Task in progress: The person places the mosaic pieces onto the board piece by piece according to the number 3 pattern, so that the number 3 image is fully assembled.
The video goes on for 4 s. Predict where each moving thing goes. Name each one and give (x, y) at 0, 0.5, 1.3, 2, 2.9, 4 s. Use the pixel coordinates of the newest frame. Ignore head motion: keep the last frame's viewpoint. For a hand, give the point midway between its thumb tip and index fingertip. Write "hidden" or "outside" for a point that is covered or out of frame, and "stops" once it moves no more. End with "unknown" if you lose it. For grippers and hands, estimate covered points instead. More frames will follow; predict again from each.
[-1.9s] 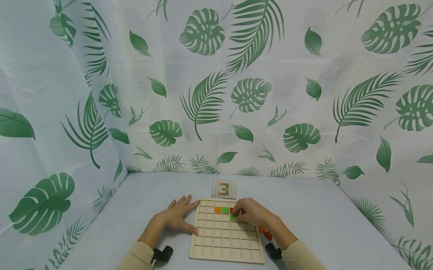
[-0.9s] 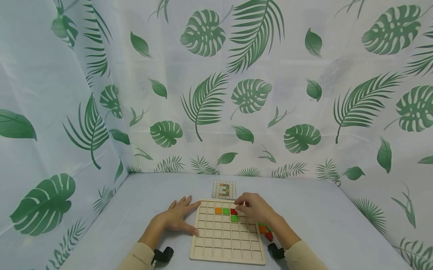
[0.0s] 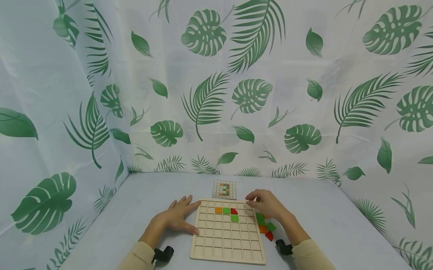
orange square tile: hidden (267, 216) (265, 215) (266, 212) (249, 206) (238, 216)
right hand: (253, 201) (258, 204) (268, 213) (271, 213) (254, 204) (242, 214)

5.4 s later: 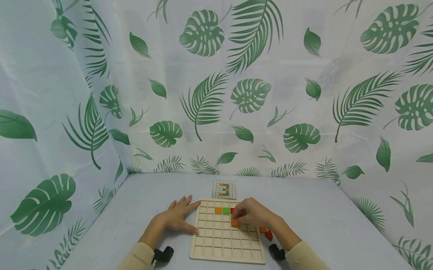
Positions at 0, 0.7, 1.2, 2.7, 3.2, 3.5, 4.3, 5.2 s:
right hand: (241, 221) (241, 224) (241, 225) (253, 206) (257, 208) (259, 209) (263, 214) (264, 212)

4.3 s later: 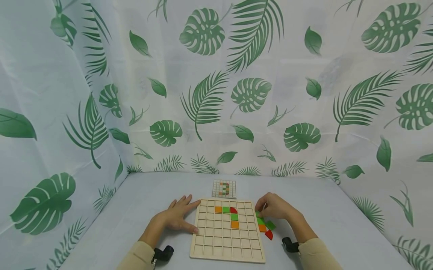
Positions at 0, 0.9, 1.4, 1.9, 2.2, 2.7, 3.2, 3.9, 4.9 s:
green square tile: (258, 214) (258, 212) (256, 206) (247, 206) (242, 207) (236, 209) (232, 212) (228, 217) (226, 223)
right hand: (263, 214) (264, 212) (264, 205) (254, 206) (248, 207) (242, 209) (238, 210) (235, 216) (233, 221)

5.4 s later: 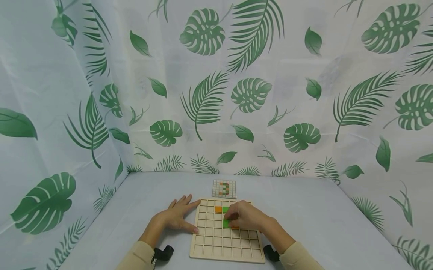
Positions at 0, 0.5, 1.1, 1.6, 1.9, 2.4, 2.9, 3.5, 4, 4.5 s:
right hand: (233, 223) (233, 224) (232, 218) (240, 205) (245, 205) (254, 205) (261, 211) (265, 219) stops

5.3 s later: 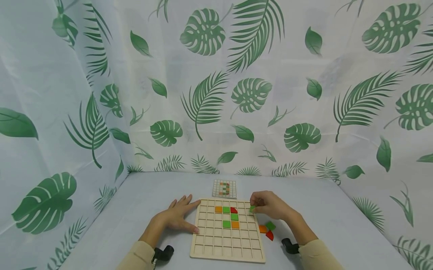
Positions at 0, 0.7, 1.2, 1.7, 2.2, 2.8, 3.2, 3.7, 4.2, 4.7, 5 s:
green square tile: (252, 208) (242, 214) (239, 220) (236, 225) (235, 229) (235, 232) stops
right hand: (259, 208) (249, 212) (245, 218) (243, 224) (241, 228) (243, 231) (244, 233) (244, 228) (251, 216) (255, 217) (259, 218)

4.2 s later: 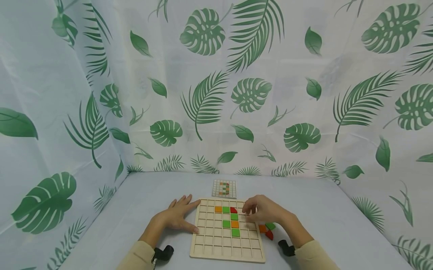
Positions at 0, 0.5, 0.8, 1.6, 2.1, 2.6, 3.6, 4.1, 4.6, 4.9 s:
red quarter-circle tile: (269, 235) (269, 235) (269, 235) (269, 235) (269, 235) (269, 235) (255, 217) (245, 214) (239, 228) (237, 235)
right hand: (250, 216) (255, 217) (259, 218) (276, 230) (278, 233) (277, 233) (261, 218) (252, 214) (246, 227) (244, 232)

